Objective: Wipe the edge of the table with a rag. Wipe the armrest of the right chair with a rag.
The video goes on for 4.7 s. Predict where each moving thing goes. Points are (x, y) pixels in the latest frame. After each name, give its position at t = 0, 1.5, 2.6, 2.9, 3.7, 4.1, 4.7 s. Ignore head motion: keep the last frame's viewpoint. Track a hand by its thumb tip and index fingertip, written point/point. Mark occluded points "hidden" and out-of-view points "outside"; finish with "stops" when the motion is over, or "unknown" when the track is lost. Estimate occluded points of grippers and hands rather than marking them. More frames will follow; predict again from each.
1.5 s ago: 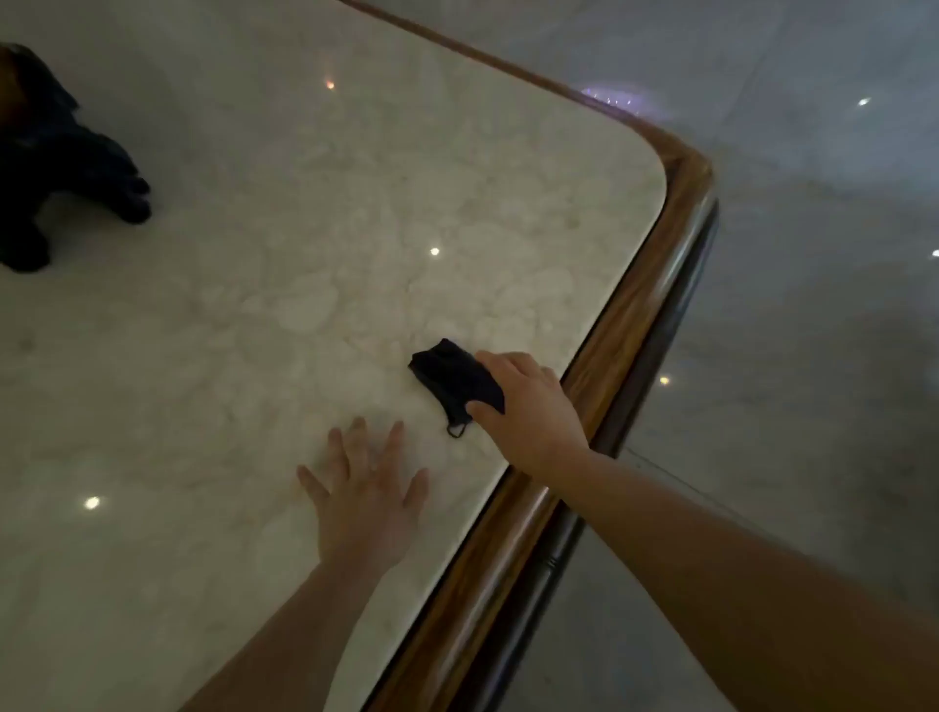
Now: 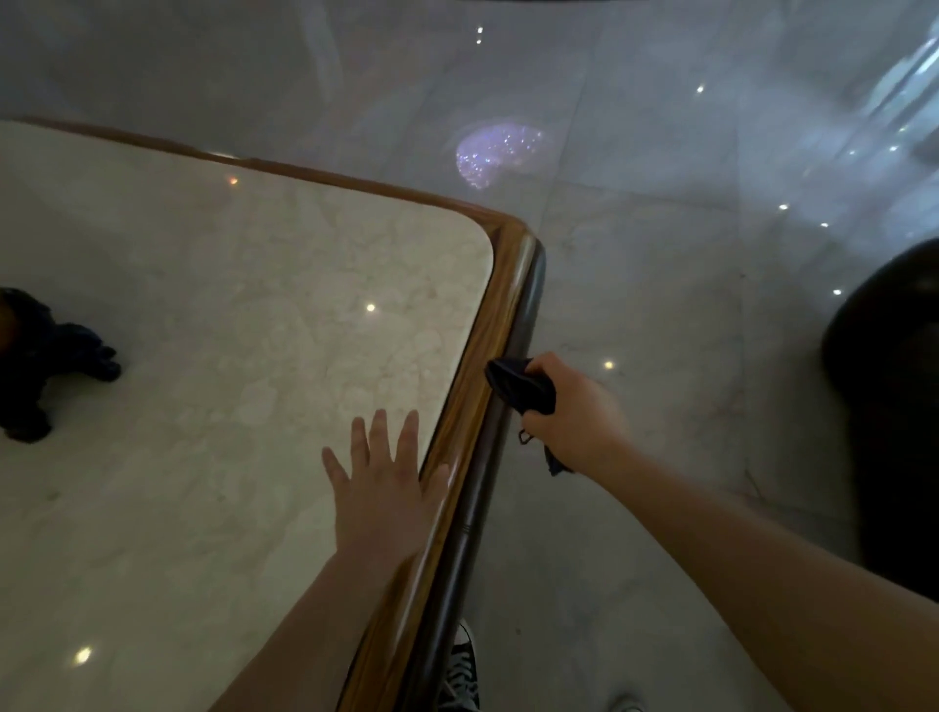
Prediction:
small dark rag: (525, 393) outside hidden hidden outside outside outside
left hand: (442, 461)/(407, 416) outside outside outside outside outside outside
right hand: (527, 411)/(525, 379) outside unknown

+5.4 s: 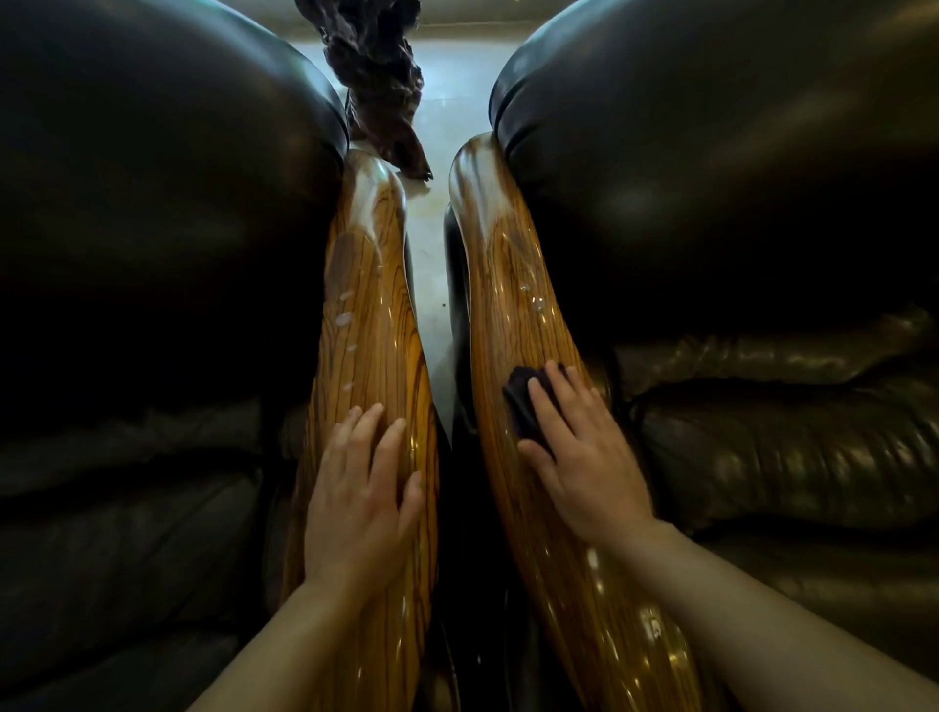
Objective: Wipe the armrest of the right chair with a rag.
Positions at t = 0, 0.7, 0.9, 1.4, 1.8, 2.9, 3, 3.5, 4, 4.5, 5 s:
small dark rag: (528, 402) (522, 332) (537, 379) (526, 374) (565, 378) (506, 247) (495, 251) (498, 258) (536, 289) (491, 285) (504, 297)
right hand: (525, 439)/(536, 379) (514, 359)/(531, 315) (536, 412)/(546, 361) (535, 404)/(532, 357) (561, 334)/(575, 290) (488, 238)/(519, 210) (474, 245)/(496, 213) (473, 259)/(494, 223) (518, 299)/(532, 260) (466, 300)/(471, 260) (479, 312)/(499, 265)

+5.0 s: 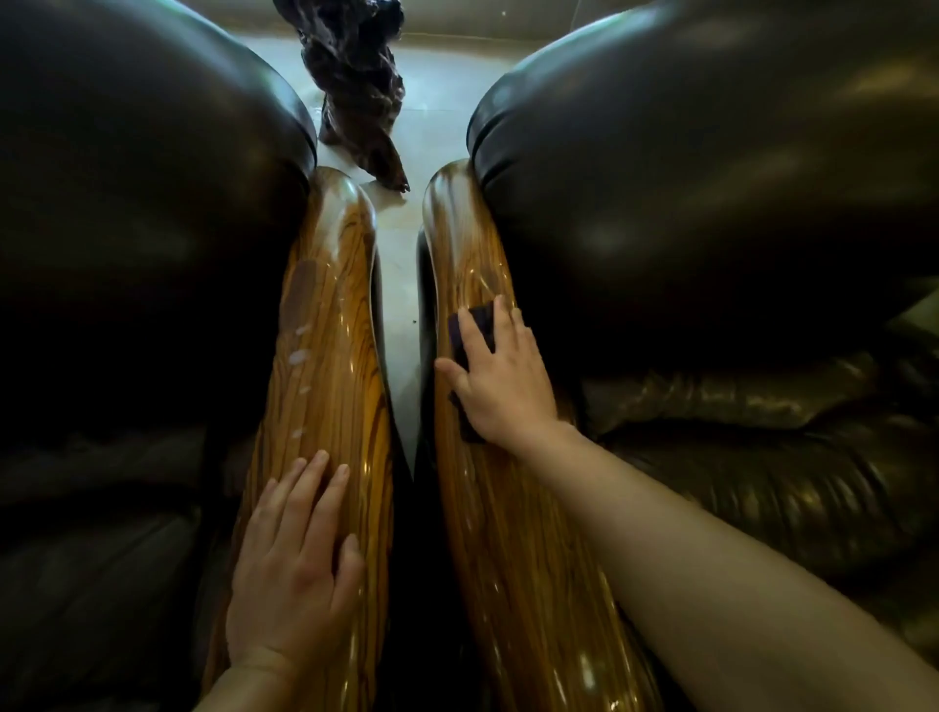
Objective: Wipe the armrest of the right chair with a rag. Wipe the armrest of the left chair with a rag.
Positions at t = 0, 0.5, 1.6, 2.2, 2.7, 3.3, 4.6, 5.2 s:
small dark rag: (471, 341) (529, 418) (544, 604) (442, 497) (314, 487) (300, 419) (304, 387) (297, 439)
left hand: (352, 537)/(343, 470) (350, 537)/(341, 470) (337, 554)/(321, 485) (302, 587)/(291, 525) (298, 587)/(294, 523) (307, 542)/(297, 496) (301, 532)/(283, 471) (301, 530)/(282, 469)
right hand: (443, 356)/(467, 306) (497, 420)/(536, 368) (519, 656)/(517, 581) (422, 445)/(416, 445) (300, 506)/(300, 485) (286, 420)/(289, 393) (294, 382)/(293, 354) (280, 438)/(279, 423)

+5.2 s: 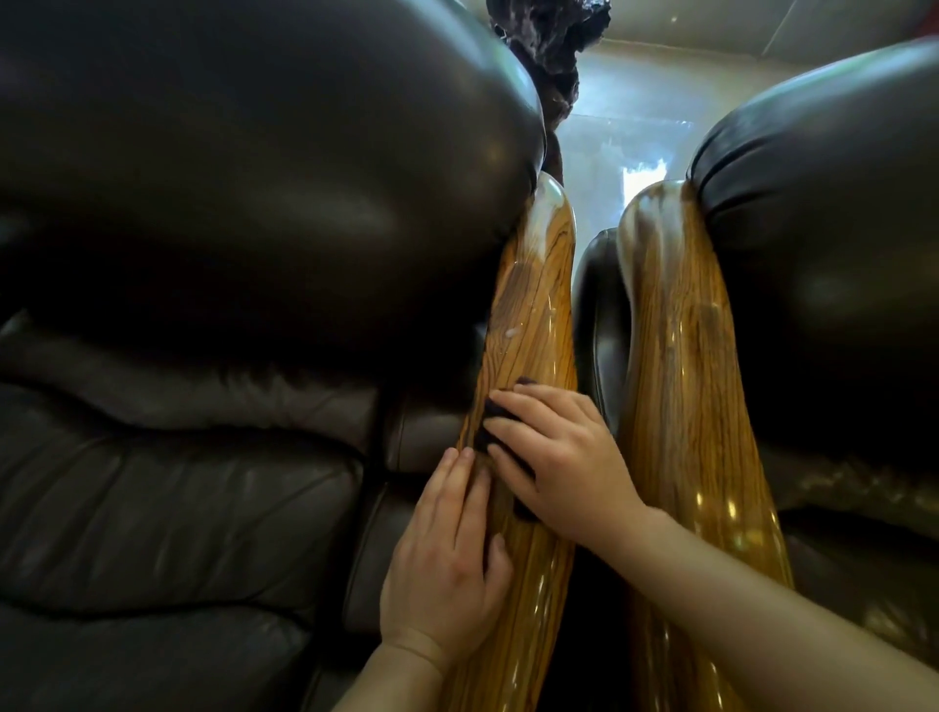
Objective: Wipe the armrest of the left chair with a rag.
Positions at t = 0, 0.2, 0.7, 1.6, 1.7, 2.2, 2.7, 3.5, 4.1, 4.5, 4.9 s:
small dark rag: (508, 443) (526, 384) (526, 386) (525, 288) (523, 293) (526, 421) (499, 482) (454, 615) (436, 698) (414, 657) outside
left hand: (496, 534)/(483, 467) (496, 534)/(482, 470) (494, 535)/(483, 470) (496, 538)/(484, 471) (496, 537)/(483, 470) (508, 543)/(482, 473) (504, 705)/(489, 607) outside outside outside outside
right hand: (496, 440)/(490, 422) (518, 385)/(518, 356) (518, 391)/(508, 367) (513, 246)/(522, 235) (505, 255)/(511, 240) (488, 393)/(477, 372) (469, 477)/(459, 440) (429, 646)/(429, 589) outside/(408, 664) (402, 700)/(392, 637) outside

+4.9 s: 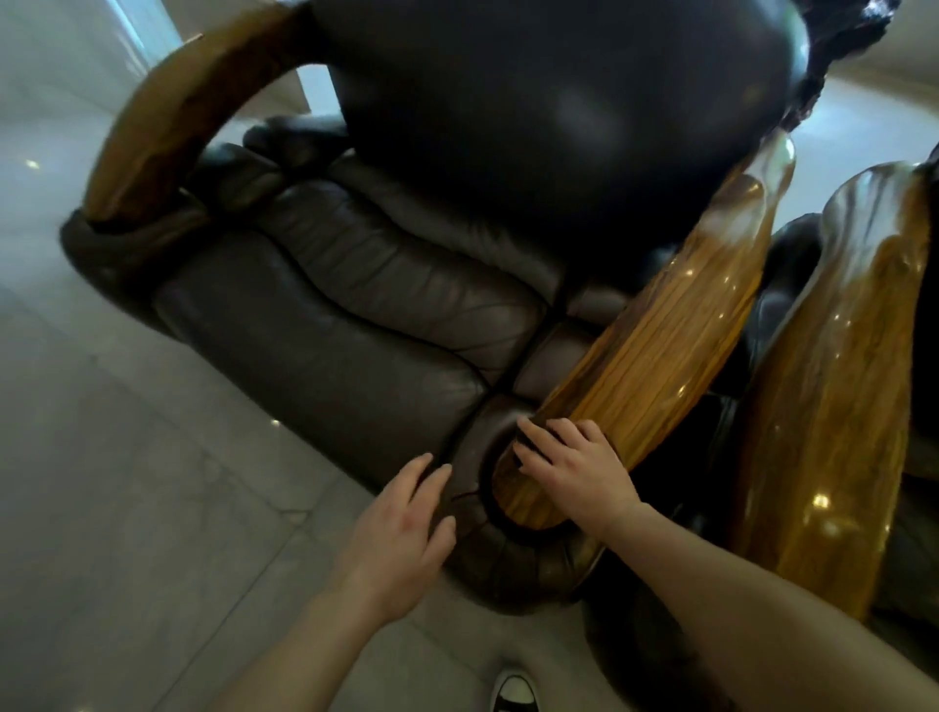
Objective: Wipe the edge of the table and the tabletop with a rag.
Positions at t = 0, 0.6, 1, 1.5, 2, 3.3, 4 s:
small dark rag: (537, 445) (250, 524) (23, 631) outside outside outside outside
left hand: (453, 511)/(446, 456) (104, 694)/(102, 611) outside outside outside outside outside
right hand: (531, 465)/(523, 444) (208, 536)/(239, 512) outside outside outside outside outside

